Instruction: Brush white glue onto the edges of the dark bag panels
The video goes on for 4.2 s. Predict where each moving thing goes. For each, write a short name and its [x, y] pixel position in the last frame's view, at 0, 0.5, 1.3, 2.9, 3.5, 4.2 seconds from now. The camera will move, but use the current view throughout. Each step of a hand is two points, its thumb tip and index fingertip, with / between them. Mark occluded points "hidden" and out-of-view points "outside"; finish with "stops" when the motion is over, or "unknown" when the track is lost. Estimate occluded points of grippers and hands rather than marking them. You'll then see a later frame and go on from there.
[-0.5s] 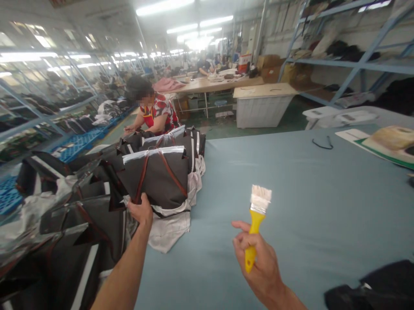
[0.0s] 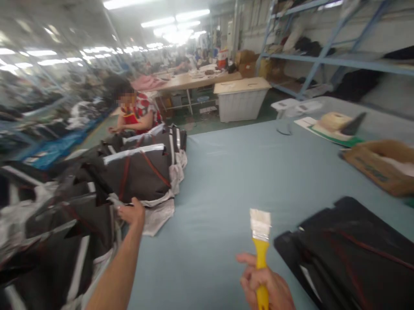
yellow-handled glue brush: [261, 251] outside outside outside outside outside
dark bag with brown trim and grey lining: [141, 181] [207, 208] stops
dark bag with brown trim and grey lining: [365, 267] [365, 267] [351, 309] outside outside outside
left hand: [133, 200]/[116, 203] [219, 251]/[210, 247] [338, 238]/[333, 246] outside outside outside
right hand: [242, 278]/[248, 294] outside outside outside outside outside

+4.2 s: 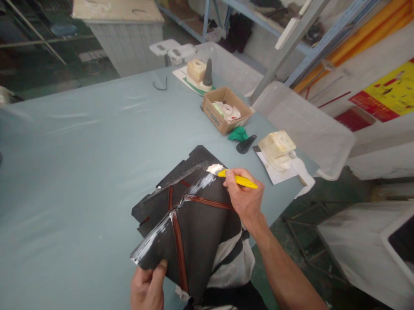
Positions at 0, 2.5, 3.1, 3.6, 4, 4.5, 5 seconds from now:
yellow-handled glue brush: [229, 176] [199, 204] [192, 203] [196, 178] [179, 185] [166, 196] [171, 187]
dark bag with brown trim and grey lining: [197, 241] [185, 245] [179, 240] [180, 224] [175, 217] [167, 219] [162, 222]
left hand: [166, 256]/[162, 256] [160, 262]/[157, 252] [157, 249]/[151, 240] [147, 221]/[148, 219] [148, 219]/[152, 219] stops
right hand: [227, 171]/[226, 177] [202, 192]/[203, 201] [192, 195]/[193, 200] [196, 174]/[196, 179] [176, 184]/[178, 191] [167, 188]/[170, 194] [165, 189]/[169, 194]

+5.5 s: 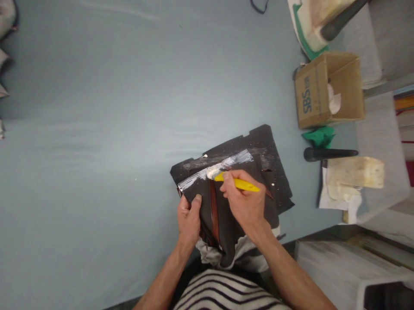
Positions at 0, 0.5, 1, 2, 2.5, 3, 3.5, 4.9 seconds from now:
yellow-handled glue brush: [226, 178] [192, 198] [191, 199] [232, 182] [259, 168] [279, 177] [293, 192] [335, 212]
dark bag with brown trim and grey lining: [225, 211] [232, 205] [231, 205] [228, 211] [236, 211] [239, 218] [241, 223] [279, 262]
left hand: [199, 193]/[199, 188] [201, 196]/[200, 192] [199, 196]/[198, 195] [203, 196]/[199, 190] [205, 201]/[199, 193] [207, 205]/[201, 194] [210, 212]/[204, 200] [252, 276]/[231, 235]
right hand: [223, 175]/[221, 182] [199, 189]/[198, 197] [191, 195]/[191, 202] [237, 175]/[233, 183] [266, 158]/[260, 166] [278, 169]/[270, 180] [296, 187]/[286, 189] [337, 216]/[315, 202]

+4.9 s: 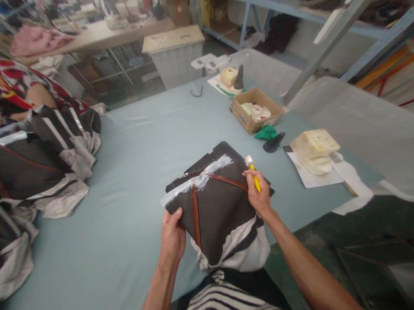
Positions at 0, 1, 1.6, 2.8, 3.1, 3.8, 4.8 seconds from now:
yellow-handled glue brush: [254, 174] [204, 265] [237, 196] [254, 197] [246, 194] [244, 194] [249, 195]
dark bag with brown trim and grey lining: [215, 211] [206, 252] [185, 255] [214, 219] [212, 216] [208, 213] [205, 210]
left hand: [181, 206]/[179, 197] [174, 263]/[177, 258] [142, 265]/[150, 253] [184, 211]/[190, 210] [176, 218]/[182, 214] [180, 206]/[183, 209] [168, 202]/[173, 207]
right hand: [249, 174]/[245, 174] [200, 297]/[194, 307] [227, 208]/[232, 209] [235, 208]/[242, 206] [231, 205]/[238, 204] stops

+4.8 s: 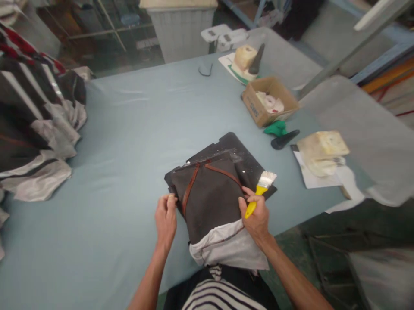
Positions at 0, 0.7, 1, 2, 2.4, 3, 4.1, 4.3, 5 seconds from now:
yellow-handled glue brush: [259, 193] [273, 200] [273, 196] [266, 190] [267, 190] [268, 190] [244, 165] [250, 170] [261, 197]
dark bag with brown trim and grey lining: [212, 205] [227, 206] [225, 204] [223, 196] [223, 199] [224, 203] [212, 197] [214, 195] [215, 203]
left hand: [171, 195]/[175, 198] [243, 170]/[246, 159] [245, 170]/[244, 166] [254, 165]/[244, 164] unknown
right hand: [239, 199]/[247, 202] [253, 201]/[260, 204] [256, 197]/[262, 199] [251, 193]/[256, 195] [251, 193]/[256, 194] [252, 192]/[257, 194] [226, 173]/[233, 171] [229, 178]/[236, 178] [236, 203]/[243, 216]

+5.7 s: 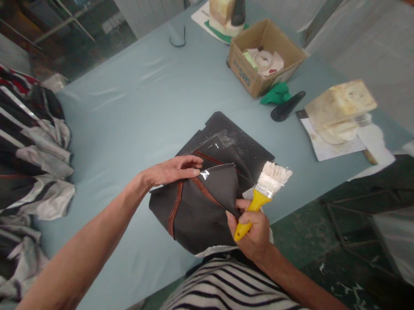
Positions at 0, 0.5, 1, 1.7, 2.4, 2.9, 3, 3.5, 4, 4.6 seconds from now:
yellow-handled glue brush: [258, 201] [259, 199] [259, 199] [260, 199] [263, 200] [262, 203] [262, 205] [268, 205] [264, 183] [198, 199]
dark bag with brown trim and grey lining: [199, 214] [201, 215] [201, 215] [202, 216] [205, 213] [204, 216] [205, 216] [208, 217] [207, 218] [201, 221]
left hand: [203, 173]/[206, 166] [160, 156]/[178, 150] [90, 192]/[165, 161] [183, 179]/[184, 166] [185, 179]/[187, 165] [179, 190]/[183, 175] [178, 188]/[185, 179] [136, 187]/[143, 194] [178, 210]/[182, 203] [176, 222]/[182, 217]

